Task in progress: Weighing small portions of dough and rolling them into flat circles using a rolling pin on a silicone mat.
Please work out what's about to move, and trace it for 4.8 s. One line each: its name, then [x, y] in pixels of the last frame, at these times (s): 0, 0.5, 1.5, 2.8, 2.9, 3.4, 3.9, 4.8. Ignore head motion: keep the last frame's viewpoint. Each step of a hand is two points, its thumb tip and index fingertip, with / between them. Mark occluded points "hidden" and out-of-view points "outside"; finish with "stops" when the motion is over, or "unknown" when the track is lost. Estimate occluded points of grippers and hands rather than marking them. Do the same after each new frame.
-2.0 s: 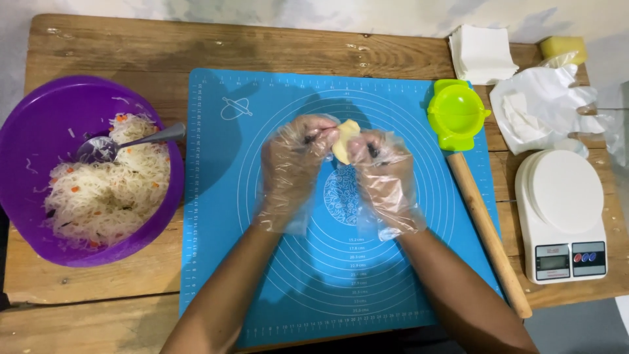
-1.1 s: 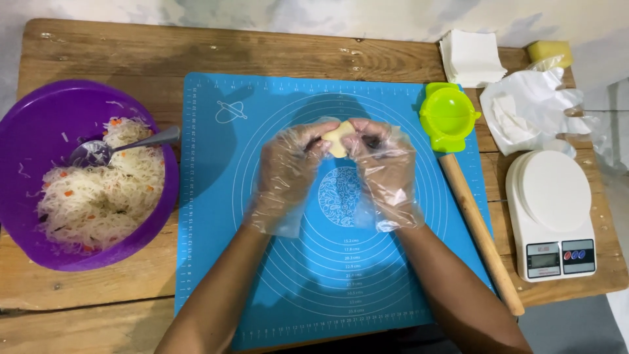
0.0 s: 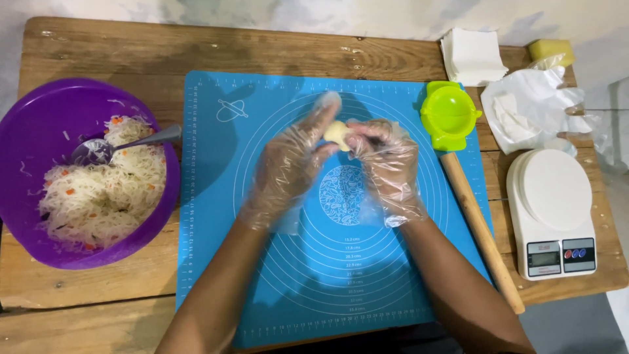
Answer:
pale yellow dough piece: [337, 135] [337, 138] [335, 131] [330, 138] [330, 139] [342, 136] [344, 136] [359, 182]
left hand: [340, 144]/[334, 98] [335, 146]/[328, 116] [333, 140]/[328, 118] [342, 148]/[324, 163] [346, 146]/[328, 155] [344, 153]/[329, 112] [334, 145]/[333, 121] [358, 189]/[363, 175]
right hand: [343, 137]/[352, 127] [350, 133]/[351, 126] [349, 145]/[345, 135] [334, 145]/[338, 143] [338, 145]/[343, 140] [351, 146]/[349, 142] [334, 148]/[351, 156] [346, 196]/[349, 162]

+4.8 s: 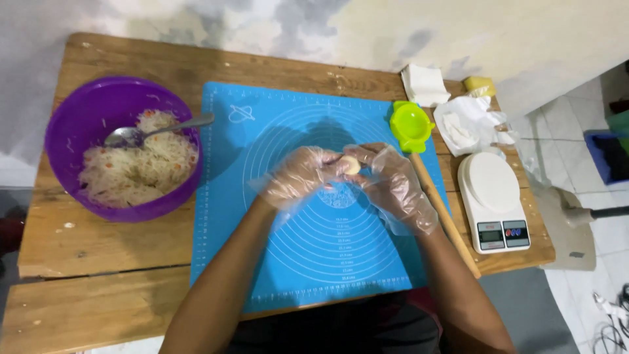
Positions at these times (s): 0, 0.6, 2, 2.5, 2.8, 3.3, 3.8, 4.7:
pale yellow dough piece: [350, 165] [338, 186] [341, 190] [340, 186] stops
wooden rolling pin: [445, 215] [445, 215] [445, 215] [436, 210] [429, 201] [330, 185] [338, 185] [336, 178]
left hand: [354, 162]/[355, 157] [337, 161]/[340, 147] [350, 173]/[331, 140] [351, 177]/[337, 138] [350, 139]/[334, 117] [334, 155]/[320, 127] [329, 143]/[315, 117] [320, 125]/[294, 99]
right hand: [341, 176]/[343, 148] [333, 191]/[336, 183] [387, 185]/[393, 178] [431, 225]/[449, 210] [435, 212]/[439, 208] [343, 189]/[340, 178] [366, 158]/[371, 131] [355, 142]/[367, 115]

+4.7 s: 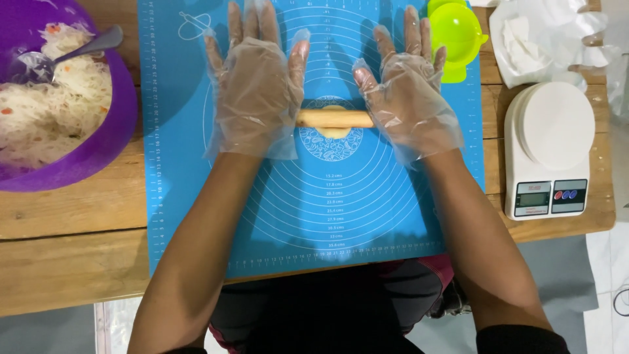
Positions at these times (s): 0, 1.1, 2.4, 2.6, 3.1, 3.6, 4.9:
pale yellow dough piece: [333, 122] [333, 122] [333, 122] [333, 122] [333, 122] [333, 122] [334, 103]
wooden rolling pin: [332, 119] [332, 114] [331, 147] [334, 150] [335, 155] [334, 141] [332, 102]
left hand: [304, 40]/outside [307, 42]/outside [306, 103]/[256, 57] [308, 107]/[259, 62] [309, 114]/[262, 69] [311, 84]/[262, 41] [294, 13]/outside
right hand: [358, 67]/[381, 21] [356, 63]/[376, 20] [361, 115]/[365, 78] [357, 123]/[368, 80] [362, 129]/[365, 96] [365, 104]/[369, 67] [354, 60]/[383, 13]

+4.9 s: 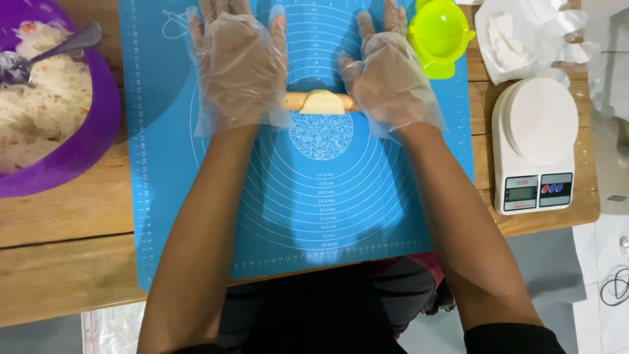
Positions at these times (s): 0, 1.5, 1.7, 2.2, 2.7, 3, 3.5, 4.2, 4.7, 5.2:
pale yellow dough piece: [321, 102] [321, 139] [321, 143] [322, 150] [324, 157] [331, 151] [324, 123] [325, 136] [317, 139] [317, 139]
wooden rolling pin: [318, 101] [316, 143] [316, 146] [317, 153] [319, 158] [315, 155] [315, 135] [311, 153] stops
left hand: [278, 12]/outside [289, 99]/[230, 56] [289, 105]/[232, 64] [289, 115]/[232, 75] [293, 142]/[265, 96] [340, 173]/[323, 132] [317, 113]/[321, 102] [333, 108]/[319, 101] [297, 102]/[276, 95] [287, 102]/[254, 59]
right hand: [340, 59]/[368, 12] [352, 112]/[365, 69] [351, 119]/[362, 77] [355, 128]/[363, 90] [354, 136]/[368, 88] [366, 124]/[390, 74] [346, 141]/[352, 107] [355, 165]/[345, 148] [366, 105]/[379, 76] [351, 99]/[378, 53]

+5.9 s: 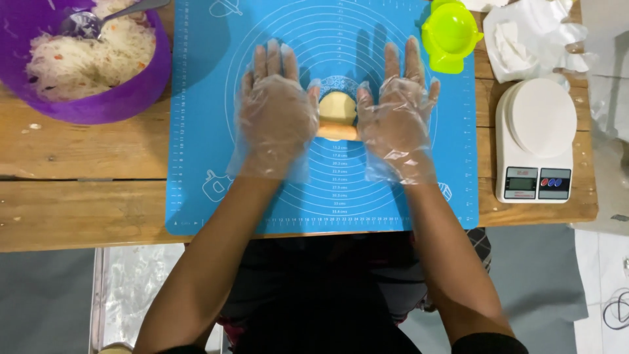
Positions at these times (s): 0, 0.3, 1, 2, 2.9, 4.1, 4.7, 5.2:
pale yellow dough piece: [337, 114] [337, 114] [338, 98] [340, 86] [342, 86] [340, 91] [341, 97] [337, 100]
wooden rolling pin: [332, 131] [333, 120] [333, 102] [334, 86] [337, 89] [329, 90] [329, 104] [327, 109]
left hand: [317, 84]/[282, 44] [317, 64]/[282, 21] [307, 37]/outside [325, 34]/outside [319, 36]/outside [343, 75]/[330, 71] [344, 71]/[317, 68] [311, 40]/outside
right hand: [360, 87]/[391, 42] [352, 81]/[369, 37] [357, 48]/[368, 23] [358, 39]/[365, 5] [364, 38]/[375, 3] [359, 103]/[358, 84] [367, 117]/[369, 115] [365, 50]/[367, 50]

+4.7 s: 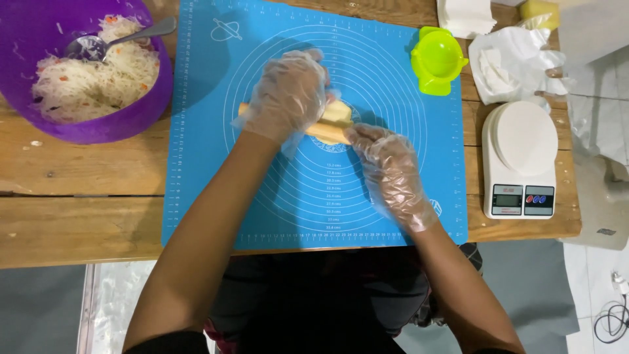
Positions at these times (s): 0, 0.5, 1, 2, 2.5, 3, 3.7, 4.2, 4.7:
pale yellow dough piece: [335, 120] [331, 122] [331, 122] [331, 122] [333, 127] [358, 127] [329, 135] stops
wooden rolling pin: [322, 129] [321, 132] [321, 140] [324, 164] [330, 201] [432, 236] [340, 131] [330, 139] [328, 135]
left hand: [338, 95]/[312, 93] [307, 68]/[273, 29] [304, 81]/[266, 41] [303, 126]/[274, 93] [323, 100]/[319, 99] [365, 119]/[362, 114] [318, 86]/[299, 55] [311, 92]/[289, 52] [306, 82]/[281, 48]
right hand: [359, 142]/[361, 140] [357, 79]/[360, 78] [345, 92]/[361, 71] [345, 146]/[368, 99] [357, 214]/[356, 199] [456, 243]/[450, 227] [373, 141]/[367, 128] [357, 101]/[373, 74] [341, 96]/[374, 58]

